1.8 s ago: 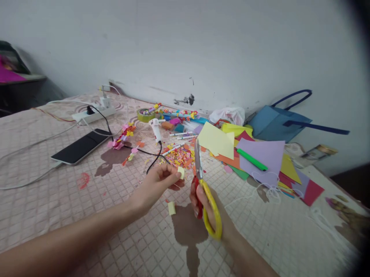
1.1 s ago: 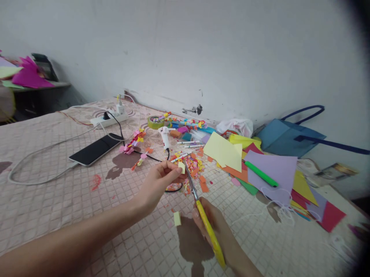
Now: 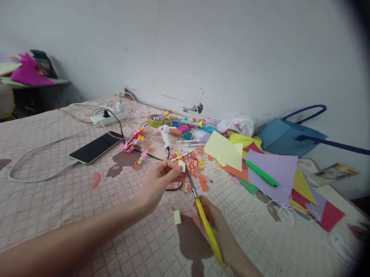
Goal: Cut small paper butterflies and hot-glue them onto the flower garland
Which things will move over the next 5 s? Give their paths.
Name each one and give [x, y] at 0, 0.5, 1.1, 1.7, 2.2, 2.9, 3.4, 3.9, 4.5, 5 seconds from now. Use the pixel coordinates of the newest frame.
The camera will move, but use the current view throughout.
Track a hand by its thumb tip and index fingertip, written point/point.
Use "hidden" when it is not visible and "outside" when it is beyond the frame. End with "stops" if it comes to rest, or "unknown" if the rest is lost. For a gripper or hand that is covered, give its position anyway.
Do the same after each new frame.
scissors with yellow and red handles: [197, 199] [197, 199] [212, 189] [222, 190] [221, 190] [203, 197] [200, 200] stops
small pale yellow paper butterfly cutout: [182, 165] [182, 166] [199, 206] [199, 197] [197, 201] [185, 169] stops
left hand: [183, 167]/[180, 171] [183, 167]/[180, 171] [194, 204]/[204, 210] [202, 201]/[197, 205] [201, 204]/[192, 207] [188, 171]/[182, 175] stops
right hand: [189, 207]/[197, 217] [187, 206]/[196, 216] [203, 198]/[201, 207] [201, 197]/[208, 199] [200, 198]/[206, 200] [197, 205]/[200, 215] [193, 209]/[201, 218] stops

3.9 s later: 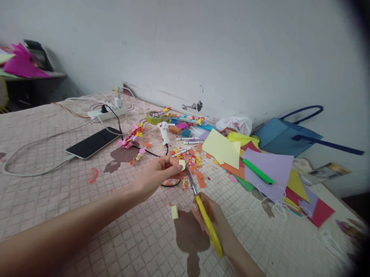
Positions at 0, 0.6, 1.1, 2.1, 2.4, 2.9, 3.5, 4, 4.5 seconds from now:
scissors with yellow and red handles: [197, 196] [197, 196] [197, 196] [197, 195] [198, 195] [202, 193] [213, 186] stops
small pale yellow paper butterfly cutout: [182, 165] [183, 165] [182, 165] [182, 162] [182, 161] [186, 168] [194, 204] [192, 199] [192, 197]
left hand: [184, 166]/[179, 170] [185, 166]/[179, 170] [185, 166]/[179, 170] [182, 163]/[179, 166] [182, 161]/[177, 164] [186, 169]/[180, 171] [197, 203]/[190, 205] [197, 199]/[189, 202] [197, 197]/[189, 200]
right hand: [189, 205]/[197, 213] [190, 205]/[196, 213] [189, 205]/[198, 214] [189, 205]/[198, 213] [190, 203]/[199, 213] [198, 200]/[197, 209] [197, 197]/[201, 196] [198, 195]/[200, 196] [199, 194]/[200, 199]

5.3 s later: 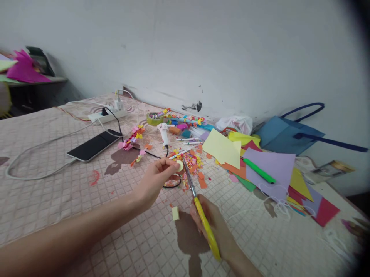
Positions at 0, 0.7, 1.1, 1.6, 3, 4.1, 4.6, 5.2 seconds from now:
scissors with yellow and red handles: [195, 198] [194, 198] [194, 198] [194, 197] [210, 186] [214, 184] [214, 185] [202, 194]
small pale yellow paper butterfly cutout: [180, 165] [179, 166] [179, 166] [179, 165] hidden [195, 198] [194, 195] [184, 166]
left hand: [181, 165]/[178, 170] [180, 165]/[178, 170] [180, 165]/[178, 170] [179, 165]/[178, 170] [193, 202]/[201, 208] [198, 201]/[190, 205] [197, 192]/[190, 197] [186, 163]/[181, 167]
right hand: [187, 204]/[195, 216] [185, 205]/[194, 215] [186, 206]/[194, 214] [186, 205]/[195, 214] [200, 198]/[198, 208] [198, 194]/[202, 196] [200, 193]/[203, 196] [199, 200]/[201, 212]

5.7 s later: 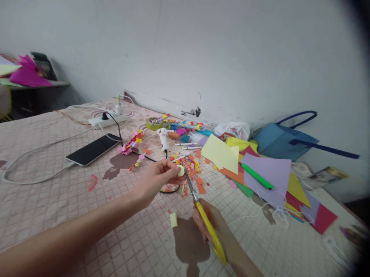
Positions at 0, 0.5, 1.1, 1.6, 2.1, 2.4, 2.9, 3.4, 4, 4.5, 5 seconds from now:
scissors with yellow and red handles: [197, 202] [197, 202] [197, 202] [197, 201] [197, 201] [202, 196] [206, 191] [203, 191] [213, 188] [210, 189] [214, 190]
small pale yellow paper butterfly cutout: [180, 170] [180, 171] [180, 171] [180, 171] [182, 173] [187, 187] [188, 196] [189, 212] [196, 199] [192, 200] [192, 194]
left hand: [182, 168]/[177, 172] [182, 169]/[177, 173] [182, 169]/[177, 173] [182, 170]/[177, 174] [184, 171]/[179, 175] [192, 185]/[183, 188] [193, 195]/[187, 196] [190, 206]/[192, 201] [197, 202]/[193, 201] [197, 206]/[189, 207] [193, 193]/[186, 196]
right hand: [189, 210]/[197, 219] [189, 209]/[197, 220] [188, 210]/[198, 221] [192, 208]/[198, 222] [193, 208]/[198, 222] [197, 203]/[199, 212] [196, 204]/[198, 207] [191, 208]/[197, 204] [196, 199]/[202, 198] [195, 200]/[202, 200] [200, 197]/[202, 201]

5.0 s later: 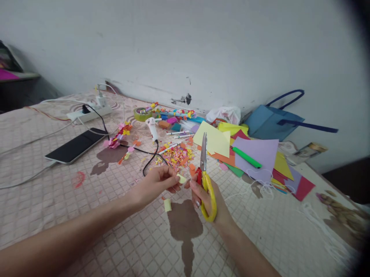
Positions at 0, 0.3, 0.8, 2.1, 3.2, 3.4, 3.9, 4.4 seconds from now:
scissors with yellow and red handles: [203, 173] [203, 173] [191, 181] [188, 185] stops
small pale yellow paper butterfly cutout: [182, 179] [183, 183] [172, 159] [170, 157] [169, 155] stops
left hand: [182, 178]/[177, 182] [188, 187]/[182, 189] [173, 161]/[169, 165] [170, 159]/[167, 163] stops
right hand: [189, 181]/[192, 185] [186, 183]/[192, 185] [185, 188]/[191, 198] [180, 195]/[189, 201] stops

